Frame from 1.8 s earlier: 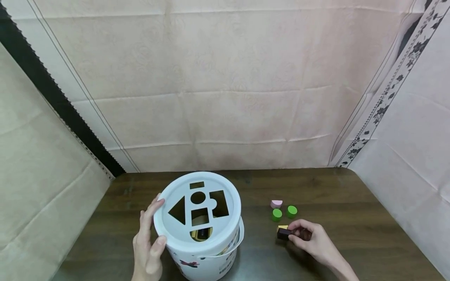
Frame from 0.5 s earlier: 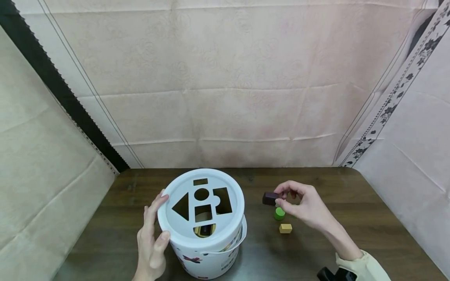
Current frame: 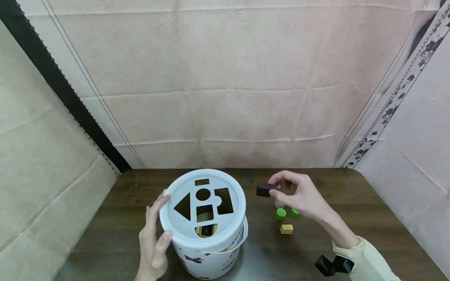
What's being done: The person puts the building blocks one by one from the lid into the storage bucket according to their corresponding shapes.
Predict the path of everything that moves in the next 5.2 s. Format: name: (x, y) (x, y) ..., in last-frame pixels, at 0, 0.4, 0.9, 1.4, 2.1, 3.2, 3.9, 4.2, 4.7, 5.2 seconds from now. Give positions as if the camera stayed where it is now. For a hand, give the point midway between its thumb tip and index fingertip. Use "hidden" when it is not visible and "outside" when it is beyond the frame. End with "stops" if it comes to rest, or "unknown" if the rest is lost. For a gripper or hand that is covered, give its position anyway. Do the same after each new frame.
dark brown rectangular block: (264, 190) (252, 182) (228, 178) (209, 176) (202, 178) hidden hidden hidden hidden hidden
right hand: (269, 190) (256, 181) (233, 177) (213, 175) (205, 176) (260, 166) (296, 192) (300, 204) (297, 221) (294, 226)

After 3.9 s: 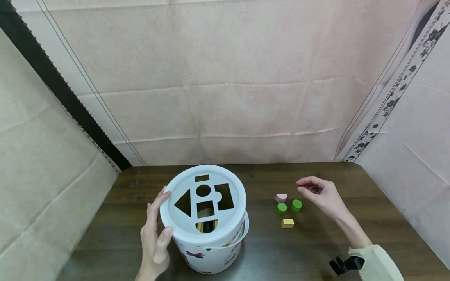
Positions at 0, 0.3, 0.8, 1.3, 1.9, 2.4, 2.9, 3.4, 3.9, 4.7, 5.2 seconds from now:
yellow rectangular block: (288, 223) (288, 223) (288, 223) (288, 223) (288, 223) (287, 224) (286, 223) (284, 215) (280, 202) (266, 181) (249, 170)
right hand: (296, 187) (301, 199) (297, 216) (295, 221) (291, 223) (290, 223) (289, 223) (287, 215) (283, 202) (270, 181) (253, 170)

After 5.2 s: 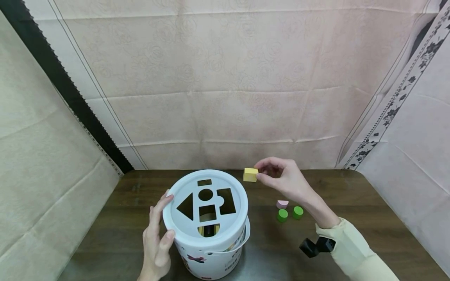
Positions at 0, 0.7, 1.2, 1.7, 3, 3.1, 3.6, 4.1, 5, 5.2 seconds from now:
yellow rectangular block: (250, 175) (218, 171) (206, 177) (204, 182) hidden hidden hidden hidden hidden hidden
right hand: (254, 175) (221, 170) (209, 174) (207, 176) (301, 194) (303, 198) (302, 209) (299, 210) stops

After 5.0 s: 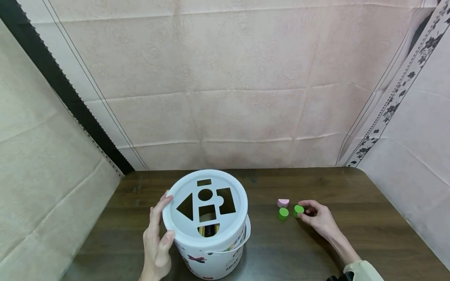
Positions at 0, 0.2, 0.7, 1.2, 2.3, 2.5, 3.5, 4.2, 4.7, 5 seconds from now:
green cylinder block: (298, 211) (298, 210) (293, 202) (287, 192) (252, 179) (242, 179) (208, 187) hidden hidden hidden
right hand: (297, 209) (297, 208) (292, 200) (285, 190) (250, 178) (240, 178) (207, 186) (209, 188) (246, 172) (272, 178)

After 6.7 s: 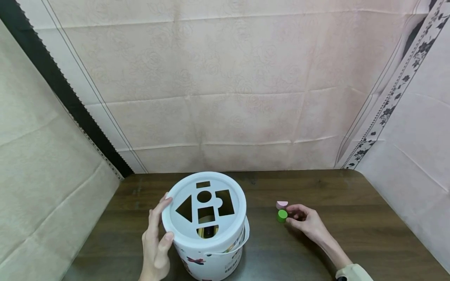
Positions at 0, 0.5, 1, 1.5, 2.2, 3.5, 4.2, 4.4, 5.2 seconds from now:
green cylinder block: (282, 215) (282, 215) (281, 216) (280, 215) (277, 208) (247, 184) (217, 188) (209, 189) (201, 194)
right hand: (285, 215) (283, 215) (282, 216) (281, 215) (277, 207) (251, 183) (221, 187) (213, 188) (205, 191)

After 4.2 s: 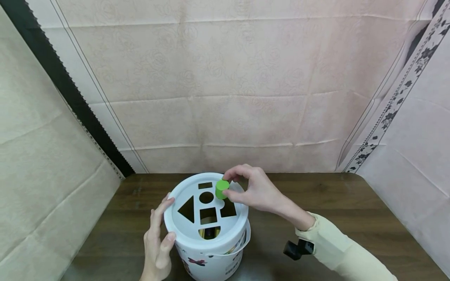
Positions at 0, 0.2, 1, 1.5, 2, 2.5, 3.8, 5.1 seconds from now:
green cylinder block: (222, 189) (215, 190) (206, 194) hidden hidden hidden hidden hidden
pink semicircle block: (283, 207) (283, 207) (283, 207) (283, 207) (283, 207) (283, 207) (283, 207) (276, 199)
right hand: (223, 188) (215, 189) (207, 192) (245, 172) (282, 189) (289, 198) (284, 206) (275, 199)

